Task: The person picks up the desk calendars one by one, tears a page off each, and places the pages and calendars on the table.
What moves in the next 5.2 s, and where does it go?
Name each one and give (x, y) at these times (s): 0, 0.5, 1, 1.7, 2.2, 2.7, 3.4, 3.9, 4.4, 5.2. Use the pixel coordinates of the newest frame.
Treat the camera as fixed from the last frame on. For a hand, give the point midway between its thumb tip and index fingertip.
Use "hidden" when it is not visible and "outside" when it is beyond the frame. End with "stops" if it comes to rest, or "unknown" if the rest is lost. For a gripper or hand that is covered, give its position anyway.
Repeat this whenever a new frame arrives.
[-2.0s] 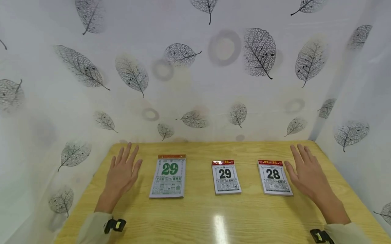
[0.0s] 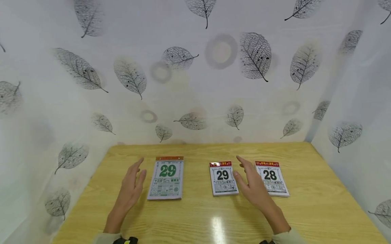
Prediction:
left hand: (143, 165) (144, 169) (148, 172) (149, 174) (153, 178) (154, 183) (154, 183) (154, 183) (154, 181) (157, 179)
right hand: (236, 164) (216, 172) (204, 172) (189, 177) (182, 180) (179, 182) (179, 184) (181, 182) stops

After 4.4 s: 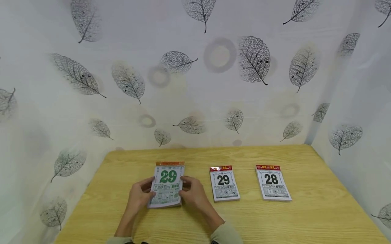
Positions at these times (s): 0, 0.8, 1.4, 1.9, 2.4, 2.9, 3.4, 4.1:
large tear-off calendar with orange-gold binding: (167, 184) (168, 185) (177, 184) (188, 183) (199, 182) (208, 178) (210, 179) (208, 182)
left hand: (153, 186) (156, 184) (164, 183) (174, 181) (183, 179) (191, 175) (192, 165) (191, 166)
right hand: (180, 186) (181, 185) (191, 181) (203, 178) (214, 177) (223, 173) stops

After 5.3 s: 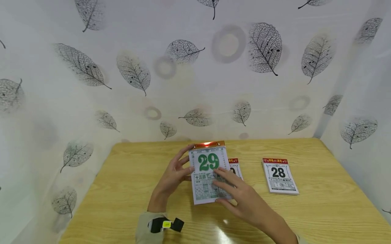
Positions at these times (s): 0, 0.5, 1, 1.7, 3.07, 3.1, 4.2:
large tear-off calendar with orange-gold binding: (210, 172) (211, 171) (214, 173) (214, 176) (215, 177) (215, 177) (218, 179)
thin calendar page with green 29: hidden hidden (213, 174) (215, 169) (220, 160) (220, 160) (228, 158)
left hand: (193, 157) (193, 156) (196, 156) (196, 155) (198, 157) (198, 157) (202, 161)
right hand: (215, 194) (213, 196) (217, 198) (223, 175) (226, 161) (226, 160) (237, 151)

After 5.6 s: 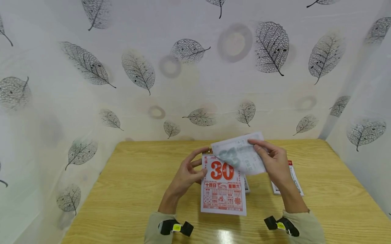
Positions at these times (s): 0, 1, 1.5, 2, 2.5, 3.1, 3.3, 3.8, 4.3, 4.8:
large tear-off calendar with orange-gold binding: (223, 181) (217, 177) (218, 179) (217, 178) (214, 180) (198, 181) (191, 184) (173, 184) (162, 185) (160, 183)
thin calendar page with green 29: (241, 154) (250, 149) (255, 147) (263, 143) (267, 145) (255, 148) (250, 151) (237, 156) (222, 153) (215, 150)
left hand: (207, 160) (200, 158) (200, 159) (199, 159) (196, 160) (180, 163) (174, 165) (157, 166) (147, 167) (146, 165)
right hand: (253, 144) (266, 141) (272, 142) (281, 140) (284, 140) (272, 144) (267, 145) (250, 145) (232, 146) (219, 147)

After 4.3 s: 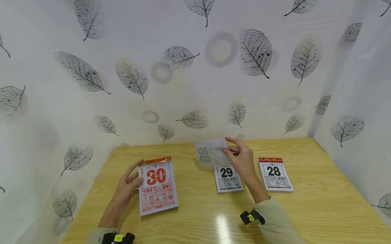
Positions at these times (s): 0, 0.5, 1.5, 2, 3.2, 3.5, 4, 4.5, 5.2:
thin calendar page with green 29: (213, 152) (207, 150) (191, 168) (190, 174) (189, 177) stops
left hand: (142, 169) (141, 168) (141, 170) (141, 170) (149, 168) (157, 168) (174, 168) (187, 168) (206, 167)
right hand: (223, 145) (211, 147) (187, 182) (183, 191) (185, 187) (190, 182) (204, 177) (219, 171) (234, 166)

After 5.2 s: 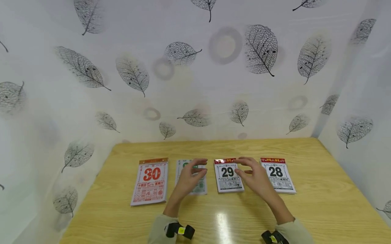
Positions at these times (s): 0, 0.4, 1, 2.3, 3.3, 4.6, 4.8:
small red-topped calendar with black 29: (229, 176) (229, 176) (229, 175) (229, 173) (229, 169) (223, 163) (222, 162)
left hand: (207, 166) (212, 167) (217, 173) (217, 172) (217, 163) (211, 154) (210, 153)

